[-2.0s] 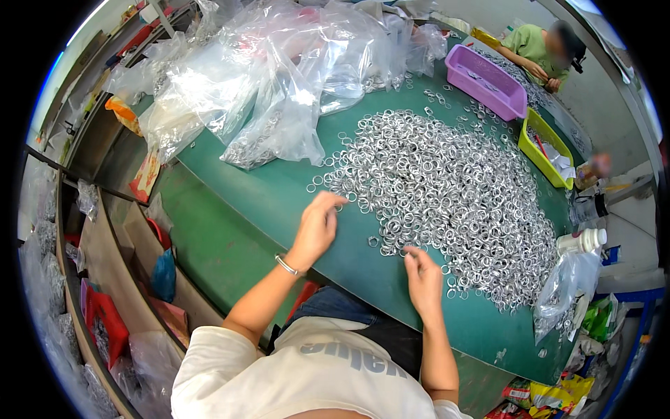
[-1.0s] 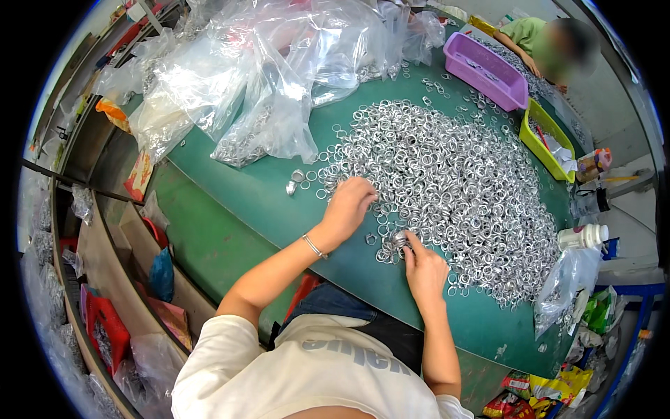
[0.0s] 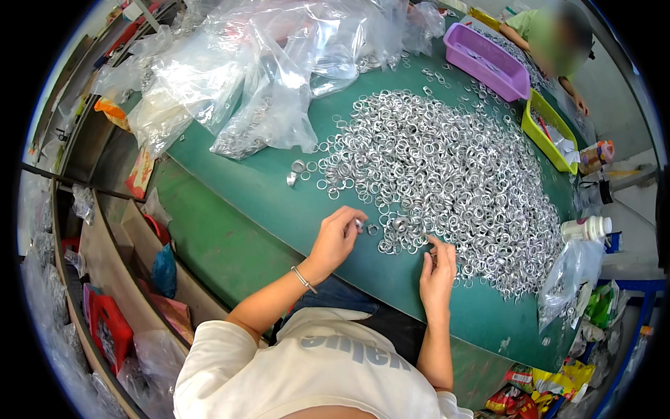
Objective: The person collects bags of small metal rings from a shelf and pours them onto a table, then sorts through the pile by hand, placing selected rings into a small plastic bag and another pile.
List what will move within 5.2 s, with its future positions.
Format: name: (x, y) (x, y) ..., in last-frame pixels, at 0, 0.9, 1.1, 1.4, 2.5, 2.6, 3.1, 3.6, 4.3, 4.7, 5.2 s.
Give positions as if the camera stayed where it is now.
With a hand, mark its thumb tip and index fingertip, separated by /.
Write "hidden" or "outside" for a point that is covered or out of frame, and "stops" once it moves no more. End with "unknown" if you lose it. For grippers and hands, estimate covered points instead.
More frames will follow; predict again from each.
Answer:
left hand: (356, 223)/(364, 215) (404, 262)/(410, 273) (417, 261)/(428, 256) (436, 246)/(459, 232) (391, 258)/(405, 252) (407, 268)/(413, 258) (401, 255)/(405, 249) (390, 260)/(396, 248) (401, 263)/(413, 247) (348, 229)/(354, 227) (304, 180)/(300, 157)
right hand: (428, 253)/(431, 238) (448, 270)/(464, 252) (454, 251)/(482, 238) (411, 272)/(427, 251) (450, 281)/(457, 271) (467, 277)/(478, 265) (421, 285)/(430, 278) (426, 281)/(434, 280) (411, 262)/(409, 250) (431, 255)/(441, 237) (321, 212)/(316, 198)

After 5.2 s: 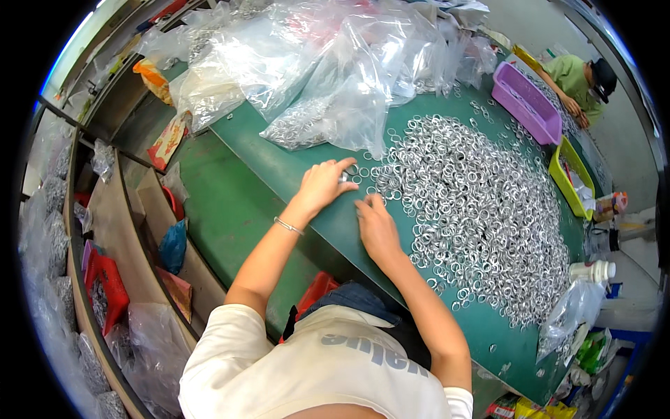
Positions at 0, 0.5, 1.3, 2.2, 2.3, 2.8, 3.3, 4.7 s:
handful of silver metal rings: hidden hidden hidden (428, 308) (435, 313) (447, 312) (457, 324) (471, 322)
left hand: (350, 183)/(350, 161) (331, 173)/(331, 159) (420, 272)/(428, 261) (451, 293)/(453, 304) (455, 300)/(458, 308) (463, 300)/(464, 308) (474, 314)/(479, 315) (483, 308)/(488, 314)
right hand: (362, 217)/(360, 203) (346, 199)/(353, 178) (467, 298)/(474, 286) (482, 300)/(487, 298) (495, 296)/(499, 298) (488, 315)/(490, 315) (480, 313)/(500, 303) (488, 325)/(495, 322)

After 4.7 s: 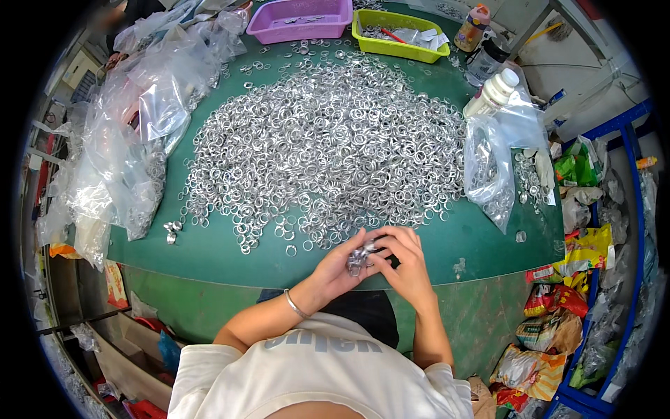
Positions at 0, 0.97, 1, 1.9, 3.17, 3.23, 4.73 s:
handful of silver metal rings: (359, 258) (348, 266) (347, 266) (338, 279) stops
left hand: (363, 235)/(381, 234) (358, 245)/(362, 258) (358, 245)/(361, 258) (348, 261)/(363, 260) (332, 256)/(350, 249) (336, 255)/(351, 247) (346, 258)/(358, 245)
right hand: (381, 247)/(385, 240) (345, 168)/(361, 137) (345, 174)/(359, 142) (344, 207)/(350, 176) (370, 212)/(376, 199) (369, 212)/(376, 197) (361, 214)/(360, 206)

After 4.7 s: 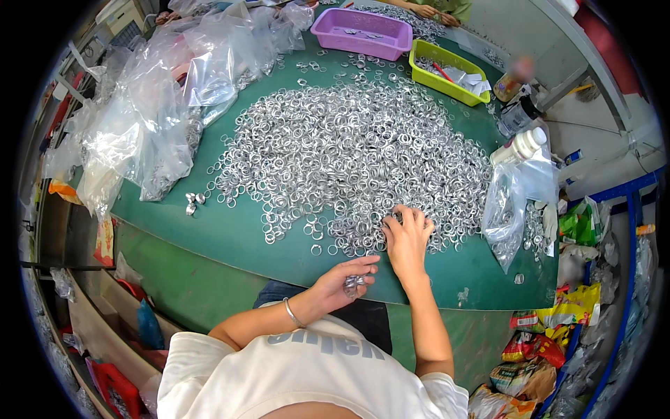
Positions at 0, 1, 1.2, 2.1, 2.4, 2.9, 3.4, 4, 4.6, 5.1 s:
handful of silver metal rings: (354, 283) (342, 279) (334, 279) (303, 313) (290, 325) (292, 316) hidden hidden (332, 265) (336, 266)
left hand: (367, 267)/(377, 258) (355, 262)/(366, 256) (346, 266)/(358, 259) (321, 309)/(330, 301) (304, 321)/(312, 314) (310, 306)/(318, 303) (353, 250)/(352, 244) (348, 257)/(348, 249) (342, 251)/(352, 253) (349, 252)/(355, 257)
right hand: (386, 230)/(387, 223) (417, 54)/(424, 50) (344, 129)/(337, 117) outside outside outside (372, 296)/(373, 290) (377, 327)/(379, 329) (418, 281)/(418, 276) (420, 228)/(428, 218)

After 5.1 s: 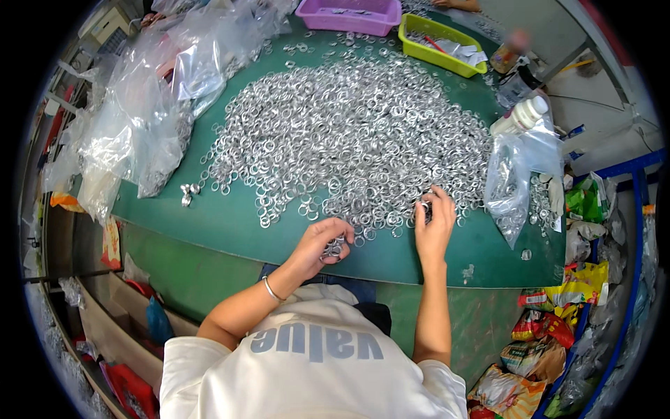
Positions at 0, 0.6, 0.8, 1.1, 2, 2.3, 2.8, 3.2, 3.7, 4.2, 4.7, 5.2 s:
small clear plastic bag of rings: (507, 191) (507, 191) (507, 191) (507, 191) (507, 191) (507, 191) (507, 191) (507, 191) (512, 173) (532, 197) stops
handful of silver metal rings: (334, 246) (313, 238) (327, 249) (316, 233) (366, 229) (371, 243) (504, 193) (497, 186) (513, 179) hidden hidden hidden
left hand: (347, 230)/(353, 236) (328, 230)/(335, 230) (344, 246)/(349, 247) (332, 228)/(334, 228) (358, 233)/(372, 214) (371, 247)/(383, 222) (358, 241)/(373, 237) (366, 247)/(381, 246) (368, 244)/(379, 243) (363, 239)/(375, 236) (420, 180)/(433, 157) (379, 215)/(399, 191)
right hand: (421, 203)/(429, 193) (427, 210)/(432, 206) (388, 224)/(392, 213) (389, 233)/(396, 226) (379, 225)/(370, 203) (386, 222)/(375, 212) (519, 191)/(515, 186) (513, 189)/(509, 181) (529, 176)/(522, 168) (550, 183)/(552, 185) (423, 193)/(438, 172) (375, 243)/(388, 213)

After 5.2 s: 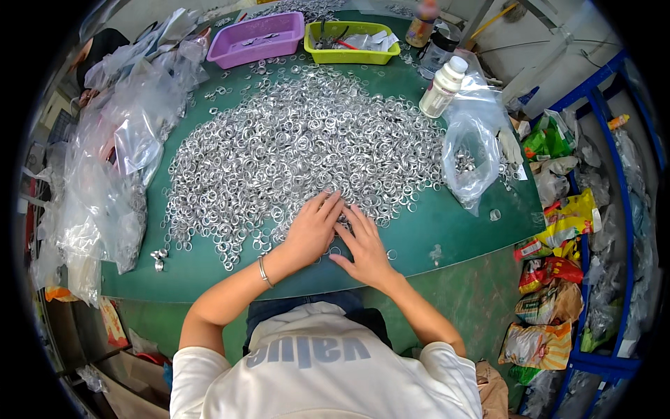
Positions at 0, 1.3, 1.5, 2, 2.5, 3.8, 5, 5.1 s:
wide silver ring: hidden (401, 197) (369, 208) (322, 217) (306, 268) hidden hidden hidden
left hand: (330, 228)/(340, 200) (324, 243)/(338, 218) (354, 235)/(362, 206) (322, 210)/(333, 207) (321, 263)/(329, 253) (178, 246)/(157, 243) (119, 211)/(108, 205) (120, 226)/(114, 216)
right hand: (334, 255)/(336, 224) (409, 193)/(397, 187) (378, 207)/(375, 200) (439, 214)/(439, 209) (394, 237)/(401, 227) (357, 237)/(349, 233) (114, 184)/(133, 169) (116, 184)/(129, 182)

